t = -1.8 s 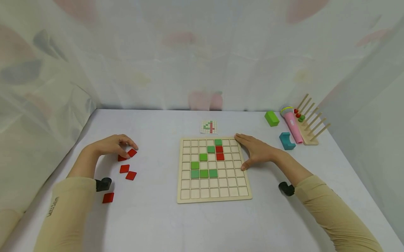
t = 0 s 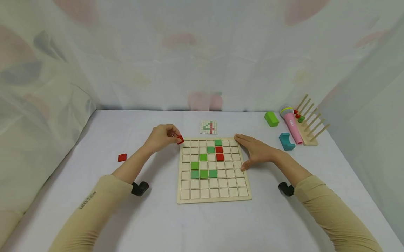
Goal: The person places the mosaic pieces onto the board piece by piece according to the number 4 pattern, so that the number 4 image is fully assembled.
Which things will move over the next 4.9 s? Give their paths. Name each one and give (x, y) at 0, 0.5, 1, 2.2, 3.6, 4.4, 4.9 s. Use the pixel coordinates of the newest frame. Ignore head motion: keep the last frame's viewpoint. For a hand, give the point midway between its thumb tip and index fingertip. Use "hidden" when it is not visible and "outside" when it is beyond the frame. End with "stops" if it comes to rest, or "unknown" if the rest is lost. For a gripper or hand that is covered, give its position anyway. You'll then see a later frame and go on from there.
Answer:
red square mosaic tile: (181, 139) (204, 151) (220, 161) (221, 165) stops
left hand: (175, 139) (200, 150) (215, 159) (217, 165) (129, 148) (117, 157) (117, 158)

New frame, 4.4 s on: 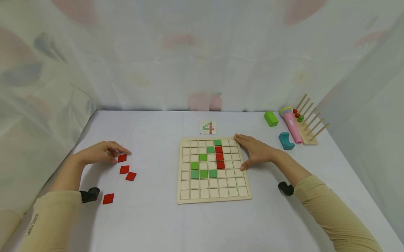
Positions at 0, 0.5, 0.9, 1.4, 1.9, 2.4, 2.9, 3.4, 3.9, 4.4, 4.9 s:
red square mosaic tile: (122, 158) (122, 158) (122, 157) (128, 155) (152, 148) (183, 150) (209, 158) (221, 169) (222, 173) stops
left hand: (117, 158) (117, 159) (116, 158) (123, 154) (148, 148) (178, 150) (205, 158) (216, 167) (217, 173) (217, 173) (216, 166)

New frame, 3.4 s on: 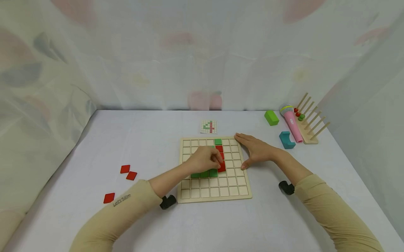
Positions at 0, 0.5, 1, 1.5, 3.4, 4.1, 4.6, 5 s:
red square mosaic tile: (125, 169) (125, 169) (125, 169) (125, 169) (125, 169) (124, 170) (123, 163) (131, 156)
left hand: (216, 167) (218, 172) (218, 172) (216, 165) (119, 170) (118, 170) (118, 165) (126, 156)

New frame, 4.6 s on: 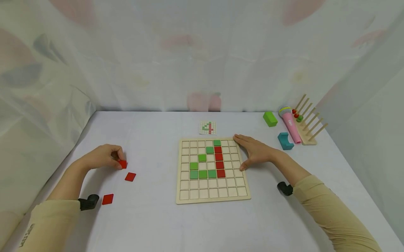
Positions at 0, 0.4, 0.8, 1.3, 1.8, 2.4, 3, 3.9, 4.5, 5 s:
red square mosaic tile: (122, 164) (130, 157) (151, 151) (181, 156) (208, 170) (221, 178) (222, 183) stops
left hand: (117, 166) (125, 157) (145, 151) (175, 156) (203, 171) (216, 178) (217, 182) (215, 177) (175, 155) (135, 162)

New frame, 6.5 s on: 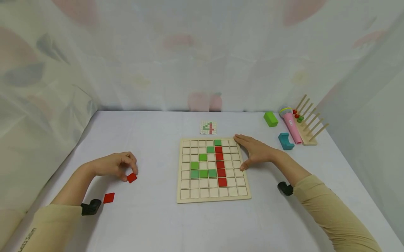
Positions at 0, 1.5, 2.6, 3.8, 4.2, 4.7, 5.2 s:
red square mosaic tile: (132, 178) (181, 165) (223, 189) stops
left hand: (126, 178) (177, 167) (218, 189) (219, 191) (214, 178) (178, 163) (136, 169)

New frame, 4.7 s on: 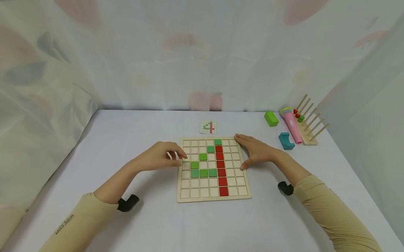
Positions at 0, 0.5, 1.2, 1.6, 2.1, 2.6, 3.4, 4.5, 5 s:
red square mosaic tile: (109, 197) (109, 197) (109, 197) (109, 197) (109, 197) (109, 197) (111, 190) (168, 155) (206, 159)
left hand: (179, 163) (136, 168) (109, 189) (106, 195) (107, 195) (105, 198) (108, 194) (164, 157) (202, 159)

